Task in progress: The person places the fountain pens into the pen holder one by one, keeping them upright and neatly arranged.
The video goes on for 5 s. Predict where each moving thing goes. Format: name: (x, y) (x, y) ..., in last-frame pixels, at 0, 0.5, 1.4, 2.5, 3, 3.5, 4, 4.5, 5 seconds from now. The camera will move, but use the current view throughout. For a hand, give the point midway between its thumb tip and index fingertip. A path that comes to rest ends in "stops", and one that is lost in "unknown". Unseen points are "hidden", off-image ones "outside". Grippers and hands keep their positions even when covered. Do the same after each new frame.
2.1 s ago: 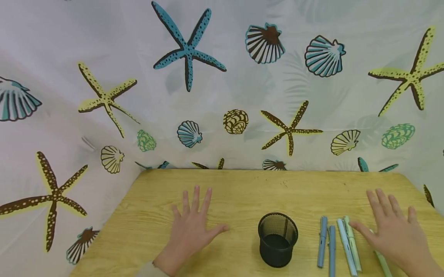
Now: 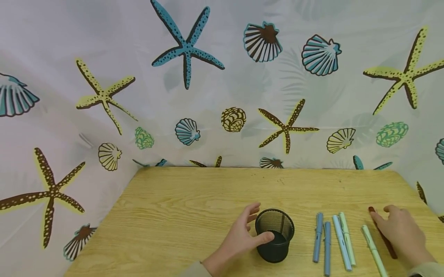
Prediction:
dark red fountain pen: (383, 233) (383, 233) (384, 233) (386, 230) (383, 227) (377, 218) (369, 209) (361, 204) (349, 203)
left hand: (251, 207) (256, 211) (260, 213) stops
right hand: (350, 204) (349, 206) (350, 210) (355, 204) (352, 200) (347, 192) (342, 187) (336, 183) (325, 185)

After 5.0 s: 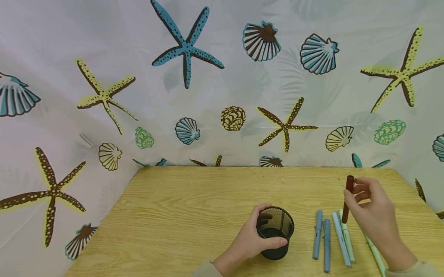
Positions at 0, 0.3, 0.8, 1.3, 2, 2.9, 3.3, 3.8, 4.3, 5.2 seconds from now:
dark red fountain pen: (348, 199) (339, 201) (327, 200) (310, 200) (290, 208) (273, 219) stops
right hand: (324, 182) (317, 184) (307, 184) (291, 185) (273, 193) (271, 199) (279, 198) (288, 200) (303, 203) (321, 204)

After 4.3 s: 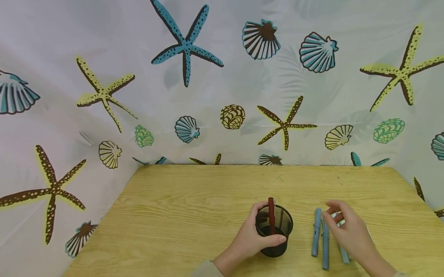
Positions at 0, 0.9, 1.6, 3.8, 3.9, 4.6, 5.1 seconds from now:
pale green fountain pen: (372, 248) (372, 248) (372, 248) (373, 247) (373, 247) (368, 243) (362, 238)
right hand: (301, 201) (320, 203) (336, 205) (340, 223) (339, 223) (332, 215) (327, 209)

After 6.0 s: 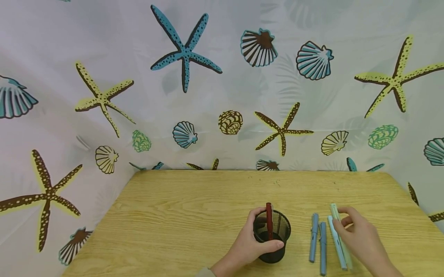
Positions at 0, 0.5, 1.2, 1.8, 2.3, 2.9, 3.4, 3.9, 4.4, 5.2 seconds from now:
pale green fountain pen: (342, 236) (329, 229) (314, 218) (303, 208) (293, 202) (288, 211) (287, 214) (282, 219) stops
right hand: (310, 207) (300, 202) (290, 196) (284, 190) (276, 186) (271, 192) (271, 194) (267, 197) (267, 197) (277, 200)

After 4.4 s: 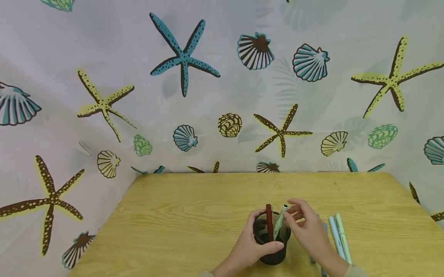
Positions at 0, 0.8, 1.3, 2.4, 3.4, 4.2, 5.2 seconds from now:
right hand: (266, 199) (277, 201) (286, 202) (307, 208) (320, 212) (318, 218) (320, 221)

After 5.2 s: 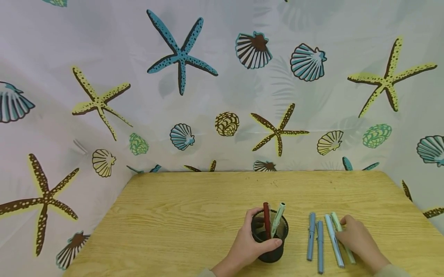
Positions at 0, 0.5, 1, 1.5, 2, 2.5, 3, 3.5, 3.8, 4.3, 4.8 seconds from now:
pale green fountain pen: (343, 238) (342, 237) (343, 233) (339, 228) (331, 221) (324, 214) (317, 209) (306, 206) (301, 201) (296, 202) (285, 206)
right hand: (316, 219) (316, 219) (316, 214) (311, 210) (306, 203) (301, 197) (294, 195) (289, 192) (284, 191) (275, 192) (270, 196)

